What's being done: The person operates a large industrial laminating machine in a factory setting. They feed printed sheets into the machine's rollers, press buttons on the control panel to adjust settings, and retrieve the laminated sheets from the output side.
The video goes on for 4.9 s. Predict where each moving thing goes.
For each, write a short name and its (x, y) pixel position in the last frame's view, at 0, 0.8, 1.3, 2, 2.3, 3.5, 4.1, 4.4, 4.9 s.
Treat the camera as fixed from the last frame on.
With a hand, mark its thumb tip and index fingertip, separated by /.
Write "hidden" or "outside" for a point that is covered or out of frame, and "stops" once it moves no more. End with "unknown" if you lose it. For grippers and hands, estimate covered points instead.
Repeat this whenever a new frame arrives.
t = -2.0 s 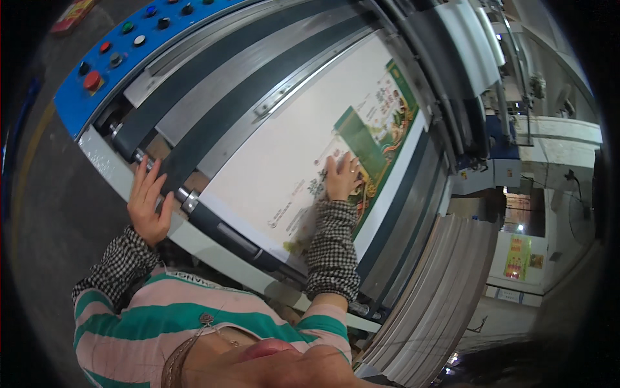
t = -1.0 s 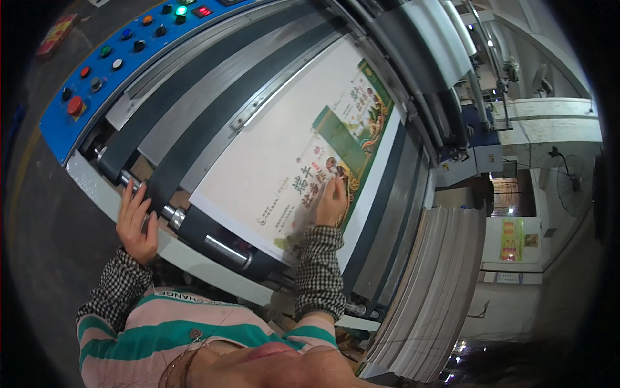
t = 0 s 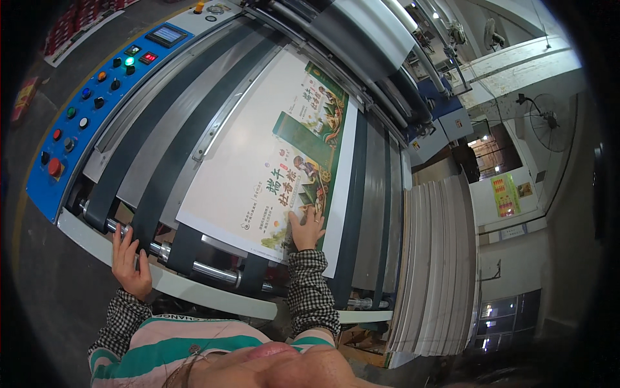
green and white printed sheet: (275, 160) (275, 163) (275, 160) (271, 153) (279, 147) (280, 138) (284, 137) (285, 134) (285, 130)
left hand: (139, 253)/(135, 242) (139, 267)/(135, 259) (139, 277)/(136, 268) (136, 275)/(127, 258) (131, 279)/(125, 263) (132, 282)/(126, 268) stops
right hand: (291, 214)/(311, 208) (292, 214)/(311, 206) (295, 212)/(309, 207) (313, 131)/(307, 131) (313, 107)/(300, 107) (260, 133)/(285, 127) (275, 144)/(287, 139) (289, 181)/(303, 174) (278, 197)/(301, 184)

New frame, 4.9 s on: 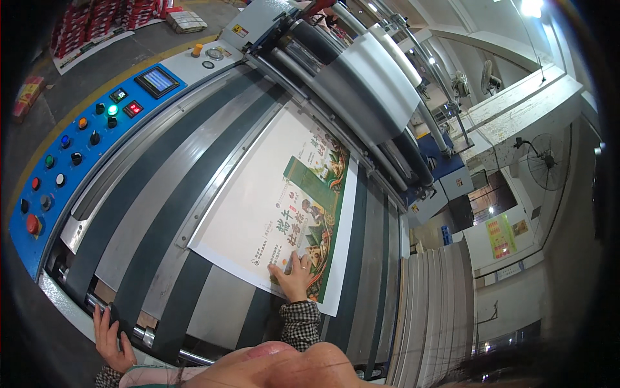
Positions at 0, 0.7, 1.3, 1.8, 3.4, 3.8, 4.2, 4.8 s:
green and white printed sheet: (283, 197) (287, 194) (290, 189) (294, 185) (293, 185) (293, 183) stops
right hand: (271, 268)/(296, 254) (272, 260)/(297, 247) (274, 253)/(298, 241) (277, 249)/(300, 238) (285, 237)/(307, 226) (288, 233)/(308, 224) (290, 230)/(306, 223) (295, 225)/(295, 222)

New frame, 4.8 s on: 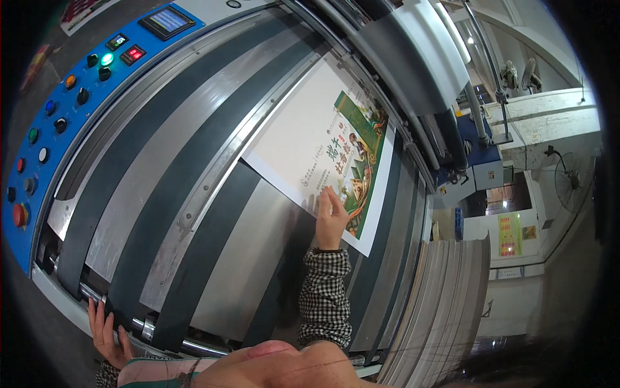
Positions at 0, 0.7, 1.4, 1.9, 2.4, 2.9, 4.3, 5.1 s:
green and white printed sheet: (327, 141) (328, 141) (329, 132) (334, 131) (339, 129) (344, 126) stops
left hand: (115, 328)/(108, 314) (151, 296)/(138, 251) unknown
right hand: (325, 195)/(325, 190) (366, 145)/(352, 139) (325, 108)/(320, 106) (306, 94)/(299, 91) (319, 112)/(313, 107) (353, 196)/(345, 190) outside outside

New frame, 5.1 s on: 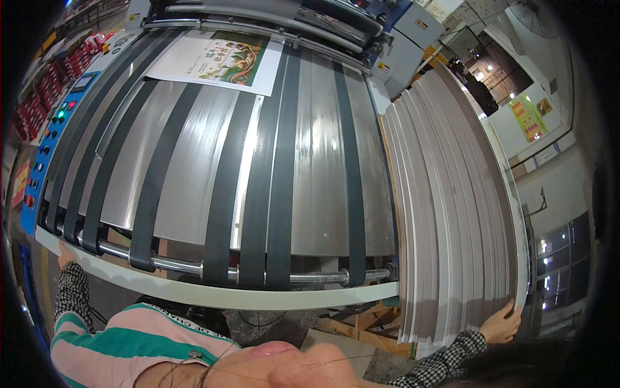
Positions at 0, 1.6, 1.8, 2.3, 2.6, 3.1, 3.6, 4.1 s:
green and white printed sheet: hidden (193, 209) (189, 209) (191, 210) (198, 203) (166, 177) (191, 175) (190, 174)
left hand: (59, 242)/(61, 250) (60, 180)/(75, 173) (77, 153)/(100, 147) (96, 150)/(113, 147) (95, 149)/(112, 146) (65, 156)/(64, 153) (47, 184)/(45, 191) (47, 183)/(44, 190)
right hand: (512, 301)/(519, 307) (152, 197)/(158, 212) (151, 202)/(154, 216) (148, 212)/(152, 225) (150, 209)/(154, 219) (134, 201)/(138, 203) (178, 205)/(206, 190) (177, 205)/(206, 189)

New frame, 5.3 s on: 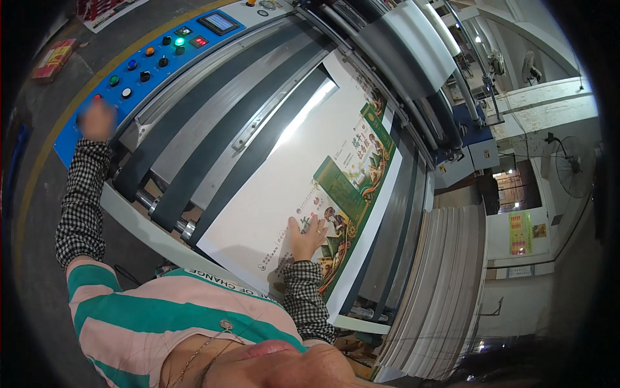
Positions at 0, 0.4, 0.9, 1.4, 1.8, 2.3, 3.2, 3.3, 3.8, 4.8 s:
green and white printed sheet: (310, 197) (310, 195) (312, 193) (310, 190) (313, 188) (313, 182) stops
left hand: (112, 107)/(103, 111) (111, 107)/(102, 109) (112, 107)/(101, 111) (109, 108)/(99, 111) (109, 110)/(99, 112) (107, 110)/(97, 112) (203, 106)/(222, 109) (210, 120)/(228, 121) (207, 119)/(223, 122) (99, 136)/(88, 130)
right hand: (291, 221)/(317, 217) (291, 220)/(316, 215) (292, 218)/(317, 214) (292, 217)/(317, 213) (295, 213)/(320, 210) (296, 209)/(320, 205) (299, 202)/(323, 197) unknown

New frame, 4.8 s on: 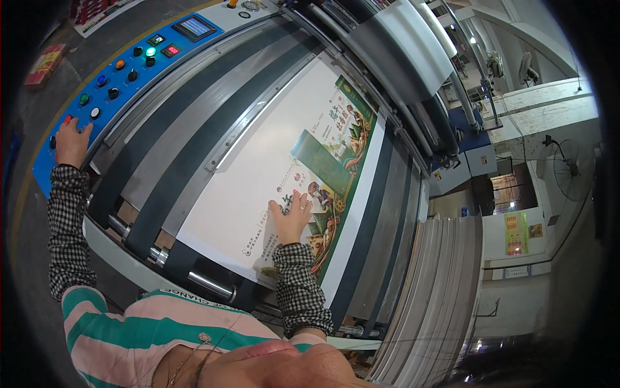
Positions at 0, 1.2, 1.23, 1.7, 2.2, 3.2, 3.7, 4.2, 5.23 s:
green and white printed sheet: (291, 173) (292, 173) (291, 173) (292, 172) (294, 175) (297, 166) (299, 174) (300, 176) (303, 180)
left hand: (83, 126)/(74, 121) (63, 152)/(60, 151) (62, 152)/(59, 151) (55, 167)/(52, 165) (48, 181)/(45, 178) (42, 202)/(39, 204) (42, 210)/(39, 210) (40, 220)/(37, 221) (66, 273)/(60, 275)
right hand: (271, 204)/(297, 193) (274, 201)/(298, 190) (274, 201)/(298, 190) (274, 200)/(298, 189) (276, 199)/(299, 188) (293, 201)/(299, 204) (315, 245)/(316, 242) (312, 266)/(312, 262) outside

